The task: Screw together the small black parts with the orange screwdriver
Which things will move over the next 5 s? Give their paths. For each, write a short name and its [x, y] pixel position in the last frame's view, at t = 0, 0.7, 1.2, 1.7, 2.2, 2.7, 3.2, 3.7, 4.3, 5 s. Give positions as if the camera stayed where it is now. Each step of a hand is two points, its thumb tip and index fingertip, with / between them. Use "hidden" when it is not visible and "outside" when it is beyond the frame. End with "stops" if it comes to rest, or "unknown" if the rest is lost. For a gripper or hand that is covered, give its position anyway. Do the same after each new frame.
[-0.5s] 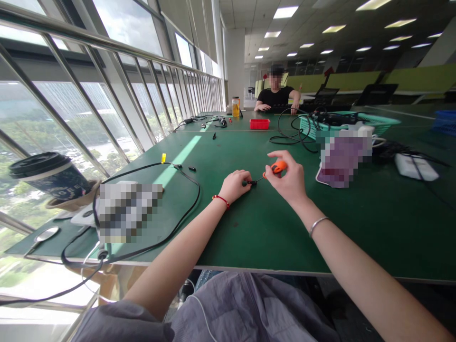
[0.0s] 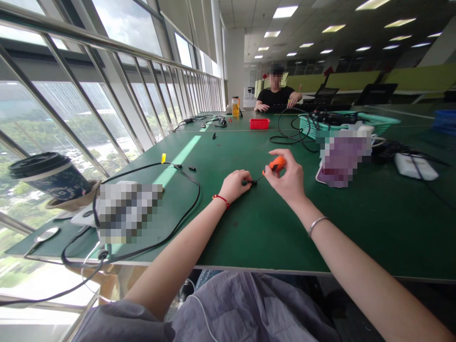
orange screwdriver: [271, 167] [277, 174] [277, 175] [275, 169] [273, 163] [273, 166] [275, 171] [276, 173] [276, 173] [267, 170]
right hand: [266, 168]/[269, 157] [271, 171]/[276, 179] [271, 171]/[274, 179] [269, 168]/[275, 162] [269, 167]/[275, 156] [267, 168]/[274, 153] [265, 167]/[273, 153] [264, 166]/[271, 157] [268, 167]/[272, 176] [262, 173]/[265, 166]

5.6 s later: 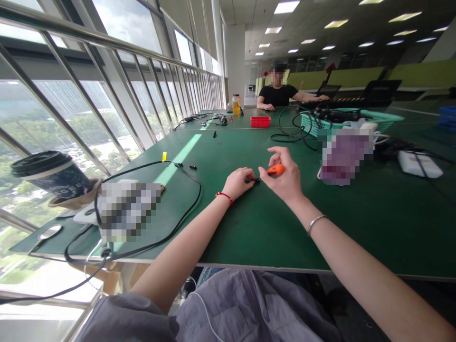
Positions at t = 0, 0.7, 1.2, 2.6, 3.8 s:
right hand: [262, 170]/[267, 155] [261, 169]/[264, 169] [261, 169]/[263, 162] [262, 167]/[263, 170] [261, 170]/[267, 151]

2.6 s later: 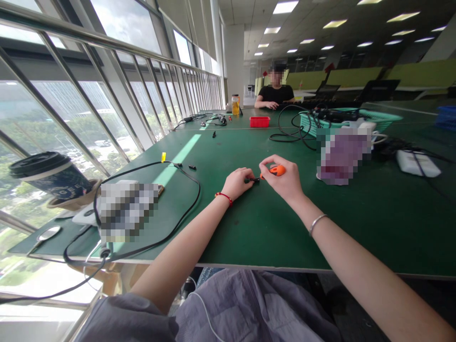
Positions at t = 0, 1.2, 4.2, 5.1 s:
orange screwdriver: [271, 172] [271, 173] [307, 148] [264, 177]
right hand: [261, 167]/[262, 170] [260, 170]/[266, 151] [287, 138]/[283, 138] [261, 182]/[258, 180]

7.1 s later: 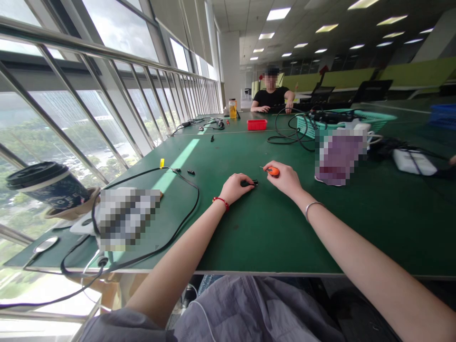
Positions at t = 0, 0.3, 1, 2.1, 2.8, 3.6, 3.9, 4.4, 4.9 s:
orange screwdriver: [271, 171] [264, 177] [273, 172] [275, 171] [274, 172] [274, 172] [274, 173] [255, 178] [257, 178]
small black part: [252, 183] [251, 183] [251, 183] [203, 173] [202, 179] [202, 179] [202, 179] [251, 183] [251, 183]
left hand: [253, 187]/[253, 186] [252, 187]/[253, 186] [252, 186]/[252, 184] [205, 176]/[204, 177] [201, 177]/[200, 178] [202, 180]/[200, 179] [204, 181]/[200, 180] [251, 185]/[250, 185] [254, 186]/[254, 186]
right hand: [270, 176]/[265, 171] [265, 184]/[259, 179] [272, 178]/[268, 176] [274, 178]/[271, 176] [274, 178]/[271, 176] [273, 178]/[270, 176] [273, 178]/[270, 176] [256, 188]/[252, 182] [257, 186]/[256, 184]

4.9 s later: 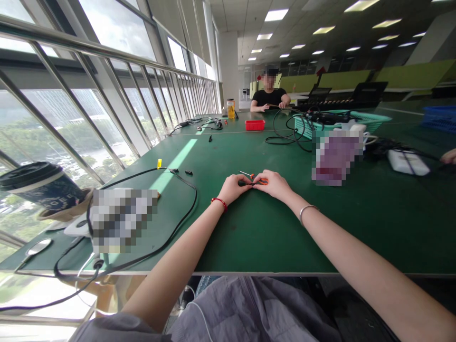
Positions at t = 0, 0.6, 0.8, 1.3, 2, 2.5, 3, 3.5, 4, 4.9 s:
orange screwdriver: [255, 179] [254, 178] [255, 177] [255, 178] [256, 178] [259, 176] [275, 165] [269, 170] stops
black cable with yellow tag: [157, 168] [151, 171] [127, 155] [130, 168] stops
left hand: [252, 186]/[252, 186] [177, 183]/[180, 178] [138, 163]/[142, 164] [153, 180]/[147, 180] [252, 187]/[253, 185] [249, 187]/[251, 186] stops
right hand: [254, 186]/[254, 184] [253, 186]/[254, 185] [253, 186]/[253, 186] [253, 186]/[254, 185] [255, 185]/[254, 184] [259, 185]/[253, 178] [270, 157]/[272, 165] [262, 165]/[267, 173] [262, 165]/[267, 173] [260, 168]/[265, 175]

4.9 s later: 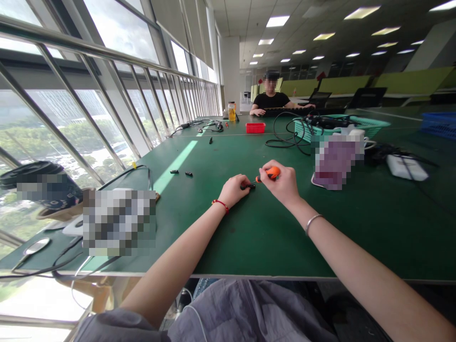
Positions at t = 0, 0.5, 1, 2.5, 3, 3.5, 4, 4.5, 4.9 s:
right hand: [260, 171]/[265, 178] [261, 172]/[264, 178] [270, 167]/[271, 176] [270, 169]/[272, 177] [265, 173]/[267, 180] [264, 173]/[267, 180] [261, 177]/[263, 180] [255, 181]/[261, 182] [257, 183]/[254, 173]

